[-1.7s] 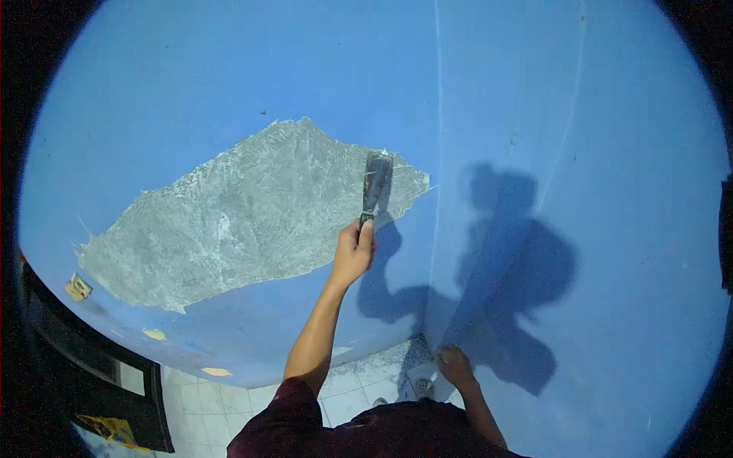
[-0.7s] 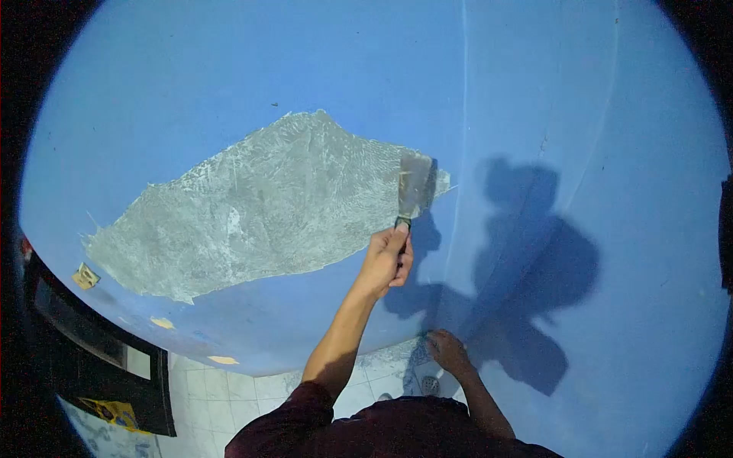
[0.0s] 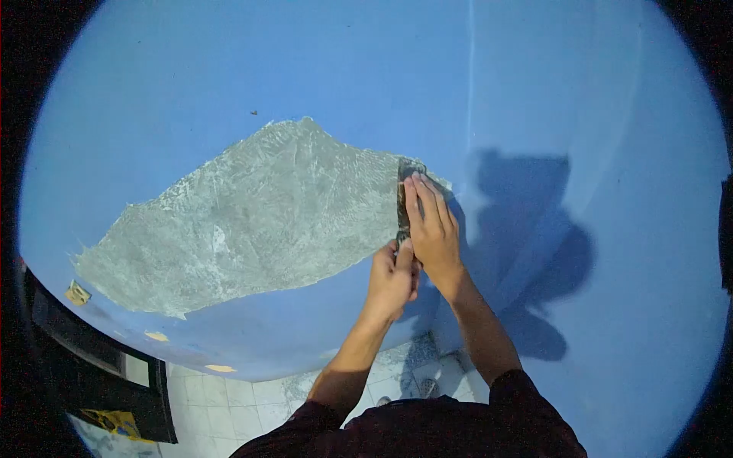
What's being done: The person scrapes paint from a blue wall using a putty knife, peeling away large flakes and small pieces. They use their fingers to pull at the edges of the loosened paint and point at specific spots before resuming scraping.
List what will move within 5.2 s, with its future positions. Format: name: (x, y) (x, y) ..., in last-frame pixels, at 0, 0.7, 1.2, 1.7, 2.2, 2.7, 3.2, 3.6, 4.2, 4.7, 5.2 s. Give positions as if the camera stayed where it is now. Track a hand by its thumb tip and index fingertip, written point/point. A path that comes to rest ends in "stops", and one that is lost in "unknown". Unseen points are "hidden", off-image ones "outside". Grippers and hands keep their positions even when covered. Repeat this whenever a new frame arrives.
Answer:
metal putty knife with black handle: (405, 215) (403, 211) (426, 181) (417, 206) (408, 216) (406, 213) (409, 213) (403, 210) (386, 186) (403, 179) (402, 220)
left hand: (410, 238)/(415, 254) (410, 237)/(413, 254) (427, 207)/(430, 223) (409, 222)/(418, 245) (399, 229)/(405, 255) (398, 225)/(401, 253) (404, 228)/(408, 253) (399, 224)/(396, 251) (367, 198)/(349, 206) (386, 185)/(366, 188) (396, 242)/(384, 256)
right hand: (414, 213)/(411, 180) (411, 203)/(410, 177) (437, 176)/(433, 145) (426, 199)/(427, 167) (413, 213)/(420, 179) (415, 208)/(420, 179) (416, 205)/(423, 176) (414, 210)/(421, 180) (460, 403)/(465, 401) (447, 440)/(448, 434) (438, 367)/(441, 359)

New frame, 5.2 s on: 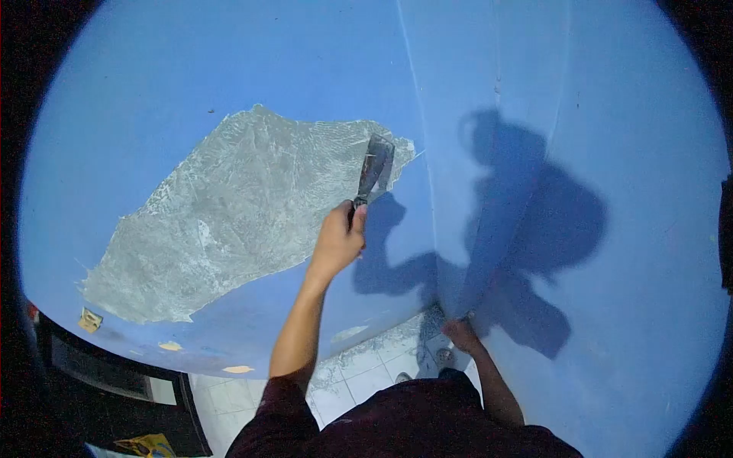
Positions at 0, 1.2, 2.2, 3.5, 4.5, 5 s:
metal putty knife with black handle: (368, 183) (380, 177) (376, 168) (381, 190) (393, 180) (391, 177)
left hand: (365, 205)/(357, 221) (380, 201)/(378, 216) (368, 188)/(362, 198) (368, 211)/(369, 224) (390, 196)/(403, 217) (394, 194)/(404, 210)
right hand: (442, 332)/(445, 324) (390, 169)/(391, 143) (437, 311)/(435, 301) (438, 338)/(439, 322) (401, 176)/(401, 149) (401, 173)/(399, 148)

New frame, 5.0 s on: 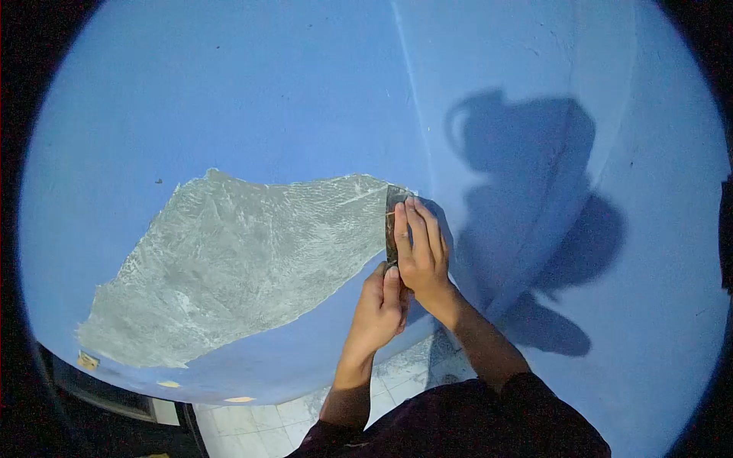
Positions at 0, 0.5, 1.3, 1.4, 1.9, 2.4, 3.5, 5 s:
metal putty knife with black handle: (392, 243) (394, 243) (385, 246) (388, 243) (386, 243) (391, 243) (387, 244) (324, 261)
left hand: (395, 266)/(408, 282) (400, 265)/(410, 278) (385, 265)/(400, 286) (390, 265)/(406, 284) (385, 263)/(397, 274) (395, 266)/(408, 274) (392, 263)/(406, 277) (312, 295)/(323, 266)
right hand: (403, 234)/(400, 205) (406, 232)/(403, 203) (397, 235)/(395, 200) (401, 233)/(397, 196) (393, 232)/(394, 197) (400, 231)/(395, 197) (398, 232)/(394, 195) (476, 418)/(481, 417)

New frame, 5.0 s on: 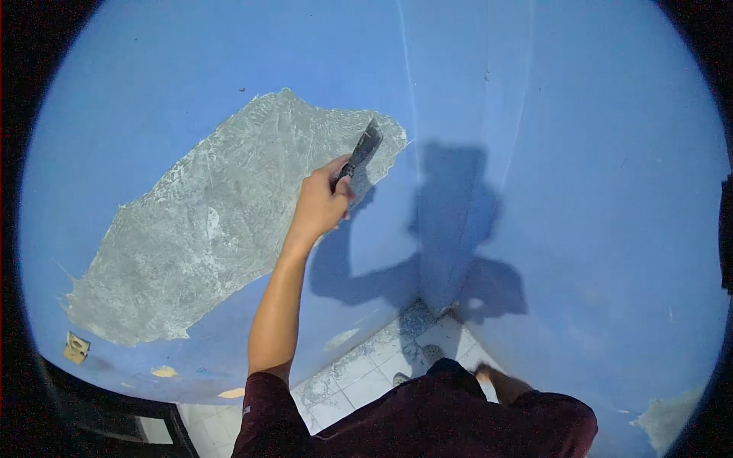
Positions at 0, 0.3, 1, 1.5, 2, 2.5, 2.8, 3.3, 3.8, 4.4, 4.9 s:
metal putty knife with black handle: (356, 158) (385, 151) (397, 168) (415, 162) (415, 157) (415, 198) (404, 200) (398, 175) stops
left hand: (348, 182)/(352, 166) (373, 169)/(377, 149) (393, 188)/(391, 166) (416, 187)/(412, 165) (437, 194)/(434, 187) (430, 223)/(423, 216) (405, 227)/(401, 221) (400, 192)/(396, 170) (398, 186)/(390, 172) (400, 190)/(392, 177) (403, 185)/(392, 174)
right hand: (472, 366)/(475, 366) (481, 371)/(484, 370) (448, 327)/(450, 327) (422, 153)/(425, 153) (411, 143)/(416, 136) (413, 178)/(417, 176) (401, 192)/(408, 193) (401, 178)/(404, 149) (397, 170)/(403, 145) stops

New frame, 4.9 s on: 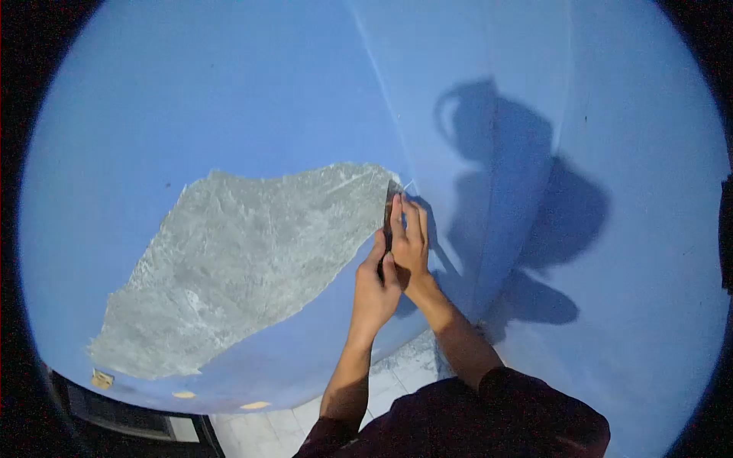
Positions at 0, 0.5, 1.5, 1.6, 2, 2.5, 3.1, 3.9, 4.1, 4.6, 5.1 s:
left hand: (390, 255)/(381, 235) (394, 249)/(387, 224) (399, 253)/(393, 228) (400, 248)/(393, 222) (395, 252)/(387, 229) (384, 243)/(381, 223) (390, 242)/(389, 225) (379, 249)/(381, 225) (369, 265)/(373, 234) (374, 258)/(376, 236) (361, 258)/(363, 238)

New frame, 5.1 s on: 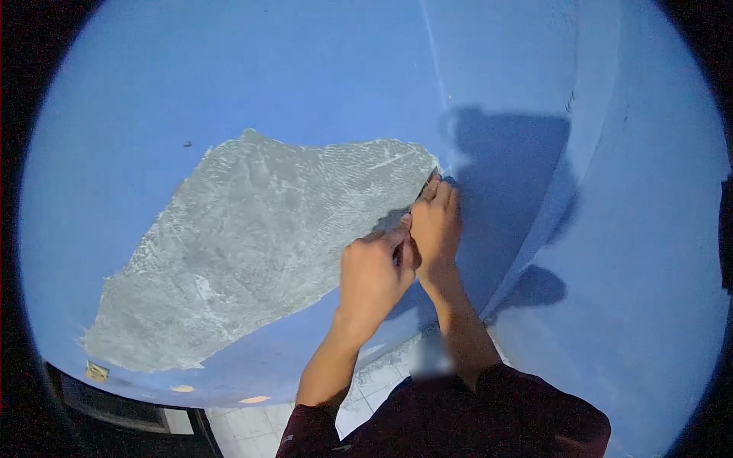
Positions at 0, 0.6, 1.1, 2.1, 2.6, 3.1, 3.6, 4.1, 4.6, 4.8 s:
metal putty knife with black handle: (415, 213) (414, 206) (410, 202) (408, 200) (409, 203) (408, 206) (402, 203) (378, 301) (388, 341) (390, 335)
left hand: (403, 243)/(406, 221) (406, 239)/(407, 219) (401, 229)/(402, 217) (394, 227)/(398, 215) (395, 232)/(399, 212) (395, 233)/(398, 218) (392, 228)/(393, 218) (368, 327)/(364, 319) (381, 360)/(376, 353) (385, 353)/(380, 346)
right hand: (420, 201)/(430, 191) (417, 200)/(430, 189) (421, 196)/(430, 189) (419, 194)/(427, 190) (425, 189)/(431, 182) (424, 192)/(431, 184) (419, 201)/(428, 194) (434, 235)/(447, 200) (440, 207)/(446, 167) (443, 207)/(442, 168)

